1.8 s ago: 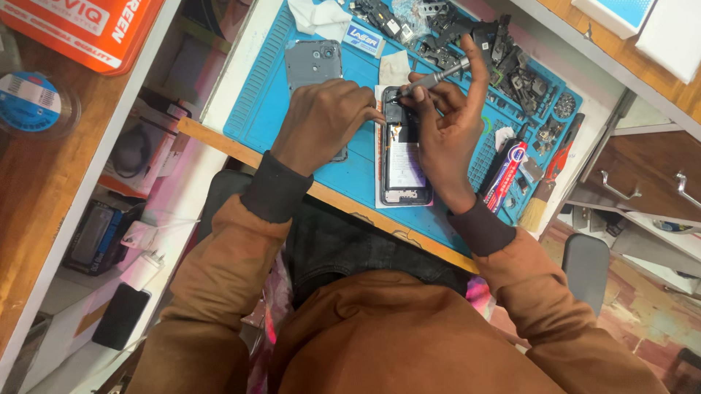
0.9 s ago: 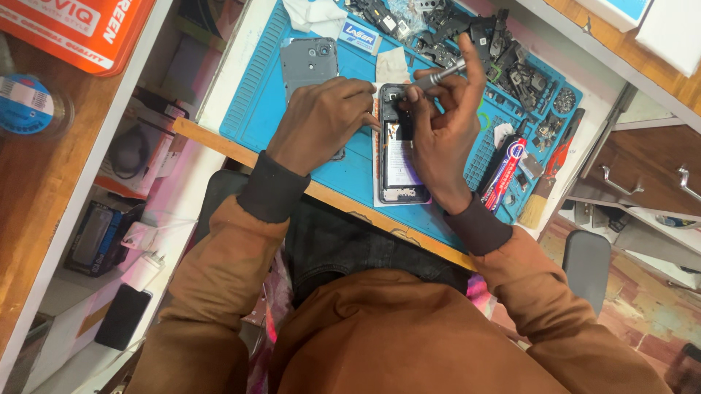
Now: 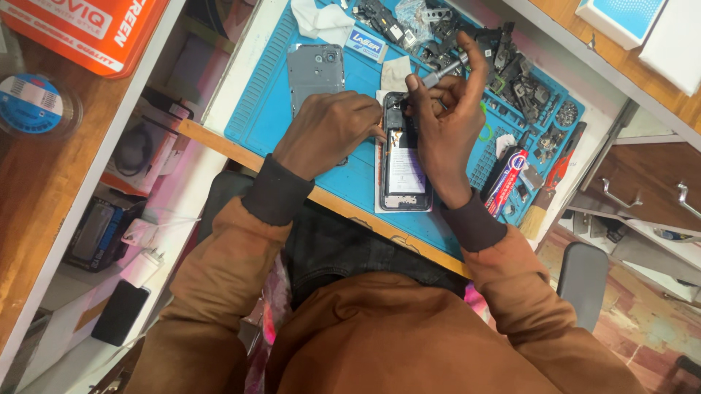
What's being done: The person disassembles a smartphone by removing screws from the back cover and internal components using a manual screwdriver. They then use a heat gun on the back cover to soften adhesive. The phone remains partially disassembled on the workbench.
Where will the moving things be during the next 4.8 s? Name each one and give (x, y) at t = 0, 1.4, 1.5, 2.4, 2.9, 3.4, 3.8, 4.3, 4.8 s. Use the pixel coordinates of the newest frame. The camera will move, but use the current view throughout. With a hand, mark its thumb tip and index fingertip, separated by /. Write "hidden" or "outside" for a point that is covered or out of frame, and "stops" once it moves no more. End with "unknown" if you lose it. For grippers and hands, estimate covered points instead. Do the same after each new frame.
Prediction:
silver precision screwdriver: (434, 79) (405, 92) (406, 87) (405, 92) (429, 79) (432, 78) (437, 77) (444, 76) (446, 73)
left hand: (382, 136)/(366, 126) (382, 131)/(368, 121) (380, 127)/(368, 119) (385, 119)/(361, 113) (388, 119)/(370, 113) (388, 118)/(375, 111) stops
right hand: (412, 81)/(463, 43) (425, 102)/(400, 67) (435, 100)/(413, 59) (422, 97)/(410, 59) (406, 93)/(465, 43) (410, 94)/(476, 42) (414, 94)/(480, 42) (419, 95)/(488, 43) (425, 90)/(492, 41)

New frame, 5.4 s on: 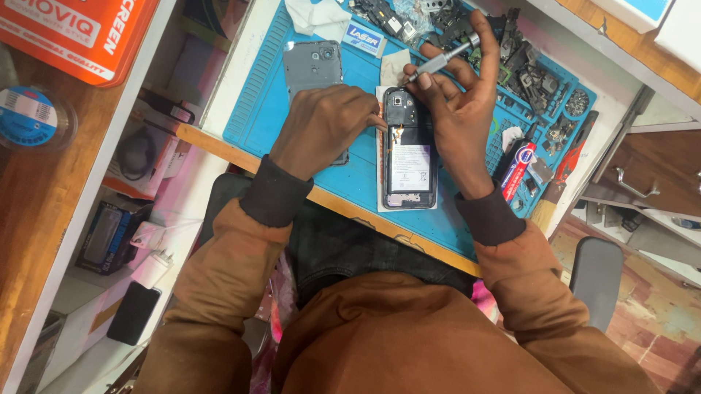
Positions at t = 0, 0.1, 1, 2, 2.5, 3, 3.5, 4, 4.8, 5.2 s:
silver precision screwdriver: (438, 63) (436, 64) (401, 79) (395, 88) (432, 74) (430, 77) (459, 56) (450, 61) stops
right hand: (421, 78)/(481, 26) (421, 80)/(478, 27) (416, 93)/(409, 58) (417, 96)/(399, 63) (417, 86)/(474, 41) (409, 93)/(469, 40) (442, 65)/(508, 16) (436, 69)/(491, 20) (434, 73)/(480, 22) (438, 70)/(486, 20)

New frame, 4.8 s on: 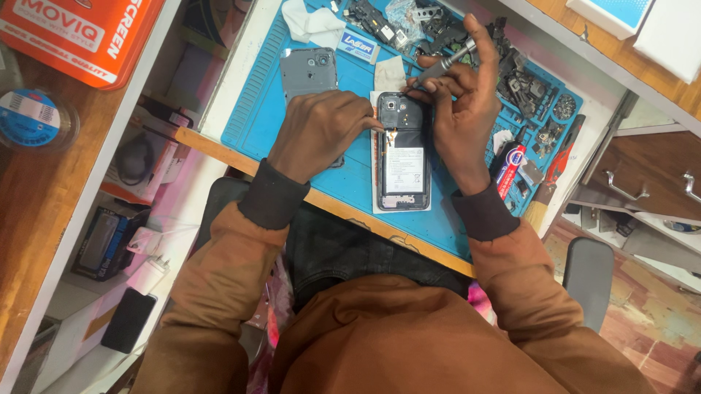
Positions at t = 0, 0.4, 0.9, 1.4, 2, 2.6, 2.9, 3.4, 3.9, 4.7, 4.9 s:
silver precision screwdriver: (441, 68) (445, 66) (445, 66) (443, 67) (421, 78) (418, 79) (433, 93) (425, 114) (468, 60) (473, 47) (481, 44)
left hand: (380, 126)/(358, 119) (381, 126)/(359, 118) (381, 126)/(360, 118) (381, 127)/(361, 118) (380, 127)/(358, 121) (382, 129)/(365, 122) (397, 139)/(384, 134) (413, 121)/(411, 113) (405, 89)/(390, 85) (418, 82)/(406, 65) (416, 74)/(407, 59)
right hand: (431, 78)/(474, 29) (435, 76)/(481, 27) (433, 77)/(481, 28) (432, 77)/(477, 28) (441, 88)/(434, 44) (439, 96)/(421, 42) (437, 107)/(441, 60) (429, 130)/(430, 84) (453, 73)/(518, 17) (452, 66)/outside (462, 62)/outside

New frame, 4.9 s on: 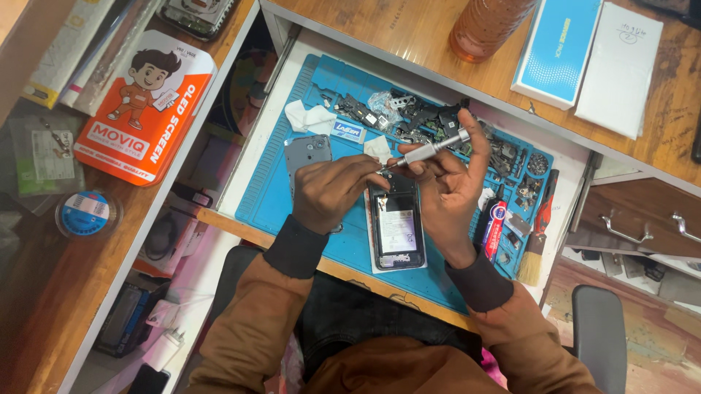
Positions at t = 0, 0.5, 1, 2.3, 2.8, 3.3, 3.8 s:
silver precision screwdriver: (428, 150) (437, 139) (451, 143) (415, 153) stops
left hand: (384, 173)/(375, 164) (386, 173)/(372, 170) (383, 177)/(367, 174) (383, 179)/(368, 174) (383, 182)/(366, 177) stops
right hand: (415, 164)/(464, 116) (435, 147)/(460, 112) (441, 151)/(483, 115) (427, 165)/(416, 127) (433, 165)/(417, 129) (418, 167)/(424, 133) (410, 164)/(418, 131)

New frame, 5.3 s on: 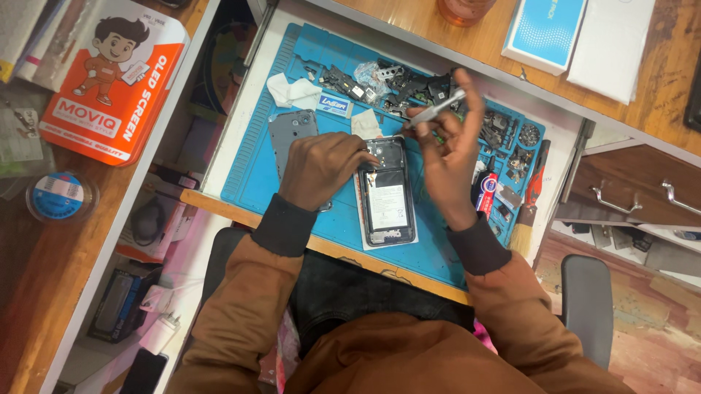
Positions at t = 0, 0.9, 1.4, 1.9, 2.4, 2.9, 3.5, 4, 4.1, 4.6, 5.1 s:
silver precision screwdriver: (433, 111) (406, 123) (439, 123) (447, 115) (445, 115) (446, 113) (445, 112) (422, 120) (419, 123) (417, 121) (415, 128)
left hand: (377, 157)/(359, 152) (378, 157)/(365, 153) (378, 158)/(358, 157) (381, 154)/(363, 154) (380, 156)/(363, 150) (382, 156)/(363, 150) (383, 157)/(362, 150) (383, 157)/(364, 150) (381, 156)/(364, 150) (365, 138)/(349, 140) (267, 115)/(278, 77)
right hand: (419, 122)/(463, 75) (394, 137)/(432, 82) (426, 129)/(470, 88) (433, 122)/(478, 86) (432, 124)/(476, 86) (431, 123)/(478, 83) (431, 121)/(478, 82) (417, 133)/(429, 99) (433, 132)/(428, 98) (414, 136)/(426, 96) (432, 134)/(416, 105)

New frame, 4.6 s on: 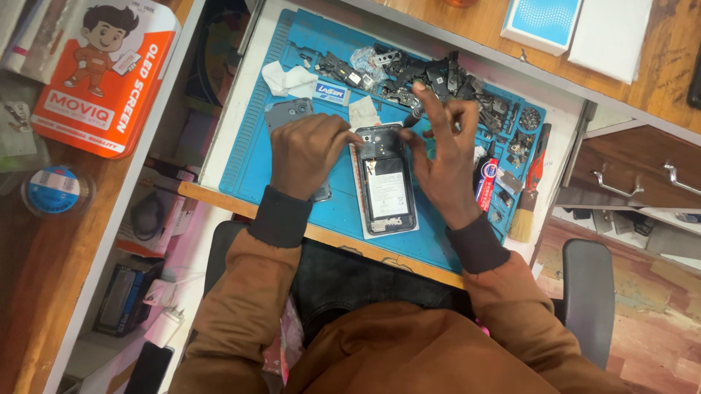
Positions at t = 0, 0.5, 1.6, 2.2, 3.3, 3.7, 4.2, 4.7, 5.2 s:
silver precision screwdriver: (413, 117) (411, 123) (420, 115) (354, 128) (330, 118) (326, 123) (328, 125) (366, 101) (365, 105)
left hand: (361, 135)/(345, 137) (262, 113)/(272, 74) (298, 109)/(288, 107) (301, 108)/(290, 106) (289, 103)/(291, 102) (299, 114)/(287, 111) (286, 106)/(285, 104) (318, 128)/(314, 124) (326, 128)/(322, 116)
right hand: (411, 132)/(421, 91) (429, 129)/(411, 100) (430, 125)/(430, 83) (348, 142)/(365, 89) (329, 128)/(340, 75) (322, 137)/(334, 83) (326, 135)/(340, 82) (363, 110)/(397, 64) (362, 113)/(390, 70)

